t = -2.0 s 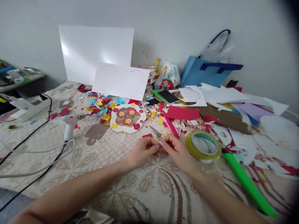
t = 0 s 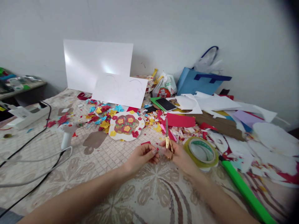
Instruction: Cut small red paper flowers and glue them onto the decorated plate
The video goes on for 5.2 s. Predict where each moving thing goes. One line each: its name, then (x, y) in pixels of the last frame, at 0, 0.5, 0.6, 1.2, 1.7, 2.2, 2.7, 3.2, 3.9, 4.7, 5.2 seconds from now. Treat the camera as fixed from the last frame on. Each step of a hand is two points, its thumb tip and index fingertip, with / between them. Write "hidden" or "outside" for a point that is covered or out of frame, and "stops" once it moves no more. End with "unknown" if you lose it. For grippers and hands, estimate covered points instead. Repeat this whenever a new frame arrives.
gold-handled scissors: (168, 139) (167, 141) (166, 142) (166, 145) (165, 144) (167, 144) (166, 145) (164, 146) (166, 145) (163, 156) (163, 156)
small red paper flower piece: (157, 149) (158, 150) (158, 150) (158, 151) (158, 151) (160, 152) (160, 152) (158, 154) (159, 152) (151, 141) (152, 142)
left hand: (158, 150)/(156, 154) (159, 152)/(157, 156) (159, 151)/(156, 156) (159, 150)/(155, 155) (158, 151)/(155, 155) (162, 155)/(159, 157) (161, 155)/(158, 158) (160, 153)/(157, 158) (161, 155)/(158, 157) (152, 141)/(150, 143) (153, 143)/(151, 145)
right hand: (161, 148)/(162, 147) (160, 148)/(160, 151) (159, 149)/(160, 151) (159, 151)/(161, 155) (158, 152)/(160, 154) (160, 153)/(161, 154) (160, 153)/(161, 154) (158, 155)/(161, 157) (160, 153)/(161, 155) (159, 167)/(167, 167) (159, 164)/(167, 169)

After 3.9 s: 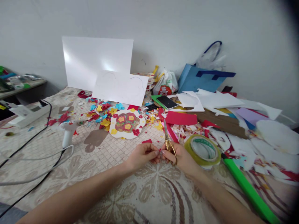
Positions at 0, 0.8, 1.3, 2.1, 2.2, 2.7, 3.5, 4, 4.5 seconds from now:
gold-handled scissors: (167, 142) (165, 154) (165, 154) (165, 155) (165, 155) (165, 157) (168, 160) stops
small red paper flower piece: (160, 150) (152, 139) (153, 140) (153, 141) (153, 141) (153, 142) (154, 145) stops
left hand: (162, 153)/(159, 155) (153, 139)/(151, 141) (154, 141)/(153, 143) (155, 142)/(153, 143) (155, 142)/(153, 144) (155, 143)/(153, 145) (155, 147)/(154, 148) stops
right hand: (161, 151)/(162, 153) (160, 165)/(168, 165) (160, 162)/(169, 167) (161, 160)/(168, 168) (162, 160)/(167, 168) (161, 162)/(169, 169) (163, 167)/(172, 172) (162, 165)/(171, 172) (167, 163)/(173, 173)

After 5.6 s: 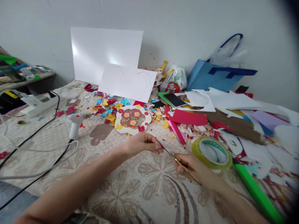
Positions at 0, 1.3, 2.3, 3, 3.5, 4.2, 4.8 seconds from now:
gold-handled scissors: (176, 159) (185, 144) hidden (182, 161) stops
small red paper flower piece: (161, 146) (163, 148) (160, 143) stops
left hand: (162, 149)/(160, 149) (166, 152)/(163, 152) (162, 143)/(159, 144) (160, 141)/(159, 142) stops
right hand: (172, 168)/(182, 171) (173, 153)/(174, 151) unknown

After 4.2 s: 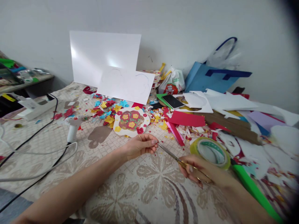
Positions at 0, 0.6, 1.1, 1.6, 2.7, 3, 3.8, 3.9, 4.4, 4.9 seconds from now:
gold-handled scissors: (180, 162) (179, 164) (178, 164) (176, 162) (175, 160) stops
right hand: (182, 165)/(186, 176) (178, 168)/(186, 177) (175, 171)/(185, 175) (171, 169)/(185, 173) (174, 162)/(179, 173) (171, 162)/(178, 172) (171, 162)/(180, 171) (171, 163)/(180, 172) (169, 167)/(179, 173) (169, 166)/(181, 172)

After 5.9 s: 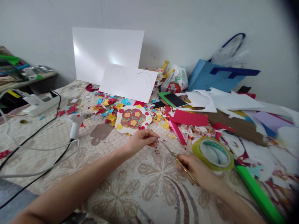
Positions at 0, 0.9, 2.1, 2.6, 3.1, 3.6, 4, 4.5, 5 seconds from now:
gold-handled scissors: (177, 159) (176, 159) (176, 159) (176, 159) (176, 160) (176, 160) (176, 160) (176, 159) (175, 148)
right hand: (171, 166)/(183, 171) (170, 165)/(183, 173) (170, 166)/(181, 172) (171, 167)/(180, 172) (171, 165)/(182, 172) (172, 165)/(182, 174) (171, 166)/(182, 172) (171, 164)/(181, 172) (176, 155)/(180, 154)

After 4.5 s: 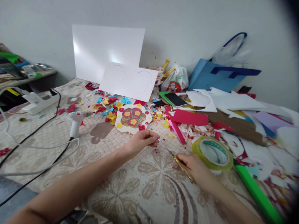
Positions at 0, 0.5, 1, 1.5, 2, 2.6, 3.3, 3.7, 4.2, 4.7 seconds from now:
gold-handled scissors: (176, 158) (176, 147) (169, 145) stops
small red paper flower piece: (158, 138) (157, 133) (162, 138) (164, 139) (164, 142) stops
left hand: (160, 138)/(159, 139) (158, 134)/(157, 134) (163, 140)/(161, 137) (163, 142)/(163, 139) stops
right hand: (170, 163)/(181, 171) (175, 154)/(179, 153) (167, 140)/(163, 138) (170, 140)/(166, 139) (166, 144)/(164, 144) (166, 144)/(164, 144) (165, 144)/(164, 143) (164, 144)/(165, 147) (163, 145)/(164, 148) (167, 141)/(165, 144)

